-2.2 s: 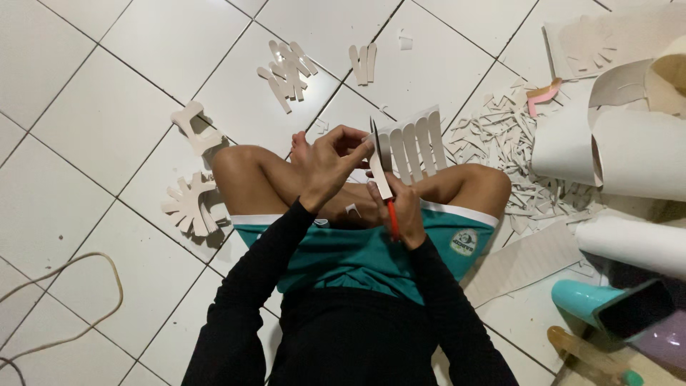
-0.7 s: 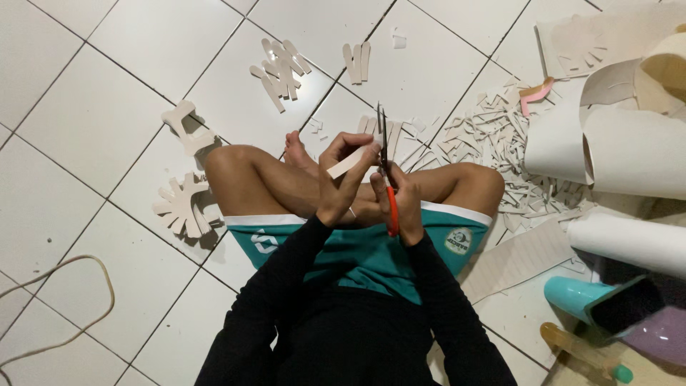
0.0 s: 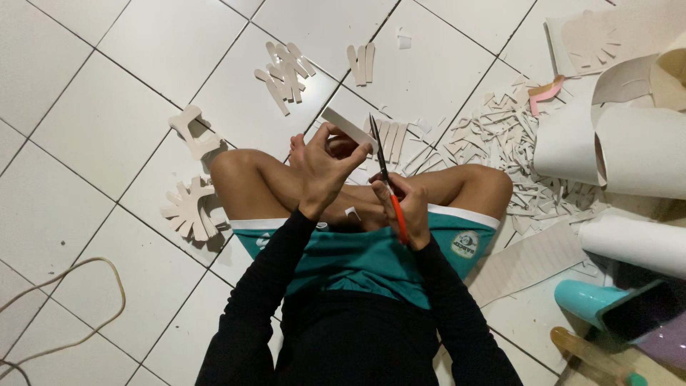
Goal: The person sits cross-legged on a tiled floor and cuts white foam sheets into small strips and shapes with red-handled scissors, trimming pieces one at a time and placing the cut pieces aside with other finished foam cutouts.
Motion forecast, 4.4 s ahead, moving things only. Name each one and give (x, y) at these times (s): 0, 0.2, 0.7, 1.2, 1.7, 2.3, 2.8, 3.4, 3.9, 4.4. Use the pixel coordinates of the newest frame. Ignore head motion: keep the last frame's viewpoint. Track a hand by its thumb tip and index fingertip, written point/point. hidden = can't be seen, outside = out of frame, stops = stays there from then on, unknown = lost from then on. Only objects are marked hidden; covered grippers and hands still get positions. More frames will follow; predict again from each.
red-handled scissors: (389, 187) (391, 188) (398, 183) (401, 176) (401, 174) (389, 192) (391, 198) (397, 201) stops
white slotted foam sheet: (390, 140) (390, 140) (390, 140) (390, 140) (384, 132) (376, 125) (404, 153) (410, 154) (405, 148) (405, 148)
white foam strip: (348, 129) (355, 120) (354, 113) (340, 96) (358, 63) stops
white foam strip: hidden hidden hidden hidden hidden hidden hidden hidden (377, 181) (357, 180)
left hand: (366, 147)/(353, 136) (365, 139)/(358, 126) (353, 135)/(351, 119) (333, 88)/(316, 63) (366, 121)/(371, 97) (349, 122)/(350, 112) (371, 151)/(373, 143) (376, 155)/(378, 143) (378, 159)/(377, 146) (373, 163)/(377, 149)
right hand: (373, 182)/(373, 183) (374, 181)/(375, 184) (384, 177)/(382, 183) (401, 161)/(386, 176) (405, 158)/(386, 173) (380, 190)/(375, 183) (375, 189)/(376, 181) (381, 191)/(383, 186) (382, 188)/(386, 177) (381, 189)/(381, 184)

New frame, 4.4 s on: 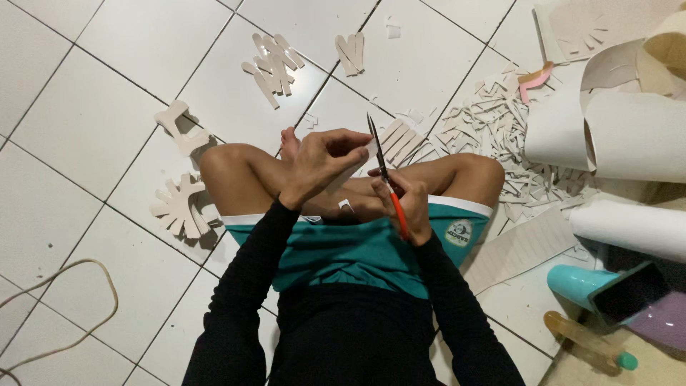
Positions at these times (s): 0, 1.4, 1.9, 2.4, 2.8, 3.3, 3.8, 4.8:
red-handled scissors: (390, 187) (380, 174) (391, 168) (400, 168) (403, 166) (407, 168) (386, 178) (393, 178)
white slotted foam sheet: (399, 142) (399, 142) (399, 142) (399, 142) (399, 142) (404, 133) (374, 119) (401, 83)
white foam strip: (348, 172) (349, 109) (343, 128) (343, 45) (355, 51) (355, 51) (355, 51) hidden
left hand: (364, 153)/(367, 138) (353, 129)/(351, 116) (326, 126)/(333, 110) (335, 38)/(305, 6) (365, 130)/(365, 125) (404, 114)/(409, 105) (353, 109)/(351, 103) (365, 135)/(367, 122)
right hand: (373, 179)/(372, 174) (363, 167)/(368, 170) (385, 159)/(375, 170) (403, 152)/(383, 166) (409, 150)/(386, 161) (415, 154)/(393, 160) (376, 176)/(375, 164) (379, 173)/(379, 168)

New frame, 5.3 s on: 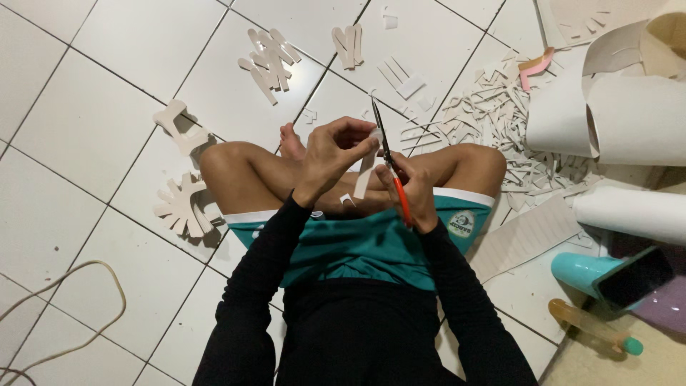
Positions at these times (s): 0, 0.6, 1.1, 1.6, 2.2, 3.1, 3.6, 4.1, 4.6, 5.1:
red-handled scissors: (393, 172) (394, 162) (391, 168) (390, 172) (409, 159) (425, 152) (427, 165) (395, 196) (392, 196) (436, 184)
white slotted foam sheet: (400, 78) (400, 78) (400, 78) (400, 78) (400, 78) (416, 68) (396, 94) (379, 121) (378, 121) (382, 110)
white foam strip: (367, 167) (359, 148) (345, 126) (352, 105) (351, 117) (354, 42) (354, 42) hidden hidden hidden
left hand: (373, 140)/(373, 128) (380, 136)/(374, 124) (368, 132)/(353, 116) (362, 123)/(358, 114) (344, 113)/(348, 95) (419, 76)/(415, 64) (375, 88)/(376, 69) (357, 113)/(359, 94) (353, 112)/(351, 98) (356, 112)/(353, 95)
right hand: (376, 165)/(381, 152) (378, 154)/(381, 140) (375, 162)/(374, 163) (371, 163)/(376, 166) (407, 147)/(394, 164) (434, 137)/(407, 150) (423, 156)/(408, 156) (382, 195)/(387, 184) (380, 194)/(377, 180) (409, 175)/(424, 159)

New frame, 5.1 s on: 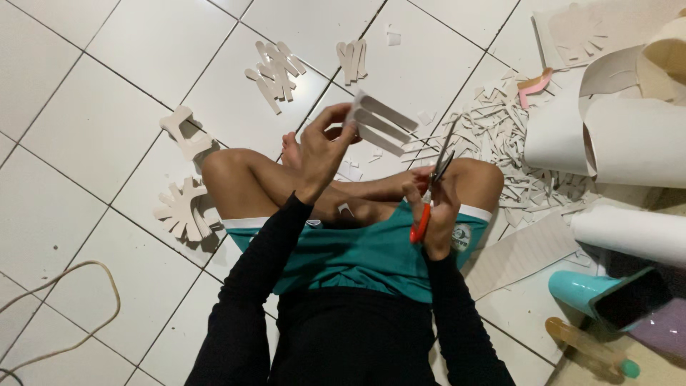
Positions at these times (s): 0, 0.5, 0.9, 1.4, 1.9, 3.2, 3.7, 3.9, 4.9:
red-handled scissors: (431, 195) (422, 183) (417, 181) (390, 200) (389, 199) (398, 190) (392, 184) (389, 185) (395, 181)
white slotted foam sheet: (381, 122) (409, 152) (402, 139) (373, 128) (390, 146) (374, 150) stops
white foam strip: hidden hidden hidden hidden hidden (364, 171) (353, 159) (345, 143) (359, 123)
left hand: (355, 123)/(353, 107) (395, 150)/(395, 146) (383, 140)/(384, 126) (353, 116)/(352, 109) (369, 134)/(368, 129) (369, 145)/(375, 132) (375, 154)/(372, 144) (367, 150)/(356, 134) (347, 138)/(348, 127)
right hand: (405, 185)/(420, 170) (403, 172)/(417, 163) (393, 173)/(407, 163) (377, 198)/(377, 202) (375, 194)/(380, 183) (383, 182)/(384, 187) (377, 172)/(377, 174) (373, 178)/(376, 180) (379, 173)/(385, 184)

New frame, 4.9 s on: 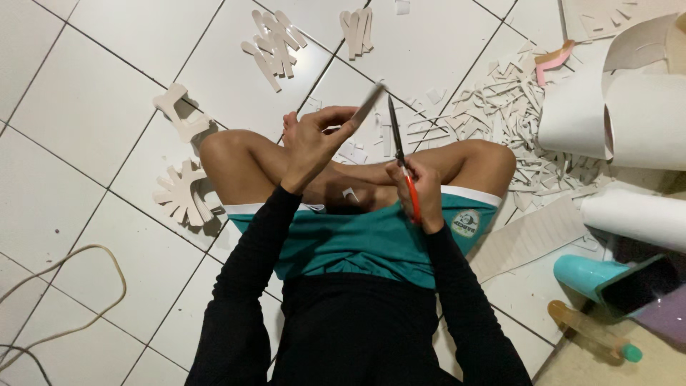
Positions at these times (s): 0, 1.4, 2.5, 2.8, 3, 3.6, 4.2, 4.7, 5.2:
red-handled scissors: (404, 169) (410, 169) (389, 185) (394, 176) (392, 173) (394, 175) (391, 172) (389, 176) (386, 174)
white slotted foam sheet: (383, 131) (379, 105) (380, 150) stops
white foam strip: (367, 107) (349, 45) stops
white foam strip: hidden hidden hidden (362, 160) (367, 161) (356, 154) (346, 138) (351, 106) (352, 100)
left hand: (353, 124)/(354, 111) (358, 131)/(354, 113) (366, 138)/(366, 125) (364, 136)/(365, 119) (371, 137)/(367, 122) (367, 145)/(364, 115) (373, 138)/(359, 116) (364, 130)/(357, 118) (351, 126)/(345, 112)
right hand: (387, 162)/(393, 172) (403, 154)/(392, 157) (373, 176)/(373, 172) (378, 173)/(379, 170) (376, 171)/(381, 154) (377, 167)/(376, 159) (377, 164)/(372, 162) (372, 170)/(376, 171) (369, 168)/(377, 175)

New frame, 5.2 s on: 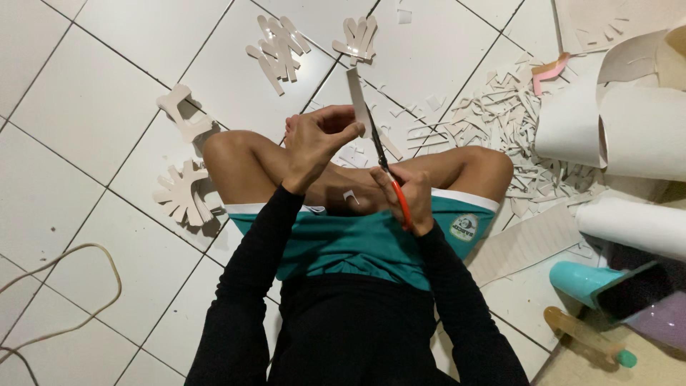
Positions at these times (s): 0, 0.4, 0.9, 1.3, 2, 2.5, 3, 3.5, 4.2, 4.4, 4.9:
red-handled scissors: (389, 175) (419, 172) (430, 172) (427, 170) (410, 181) (409, 190) (403, 176) (399, 176) (396, 177) (398, 173) (413, 166)
white slotted foam sheet: (390, 145) (390, 145) (397, 139) (402, 129) (395, 170) (373, 175) (370, 156) (355, 134) (364, 97) (362, 93) (351, 54)
white foam strip: (358, 102) (360, 90) (369, 34) (369, 34) hidden hidden hidden hidden hidden hidden hidden
left hand: (356, 126)/(351, 113) (347, 81)/(344, 45) (389, 128)/(372, 110) (394, 122)/(394, 111) (394, 152)/(394, 143) (384, 157)/(382, 144) (394, 142)/(388, 128) (380, 138)/(364, 115) (369, 123)/(366, 101) (362, 118)/(362, 96) (349, 43)/(333, 6)
right hand: (373, 169)/(380, 176) (417, 159)/(404, 173) (437, 154)/(414, 169) (424, 159)/(407, 163) (393, 178)/(398, 163) (392, 186)/(392, 175) (389, 166)/(390, 151) (385, 170)/(381, 166) (379, 170)/(381, 172) (383, 169)/(381, 182) (414, 148)/(398, 165)

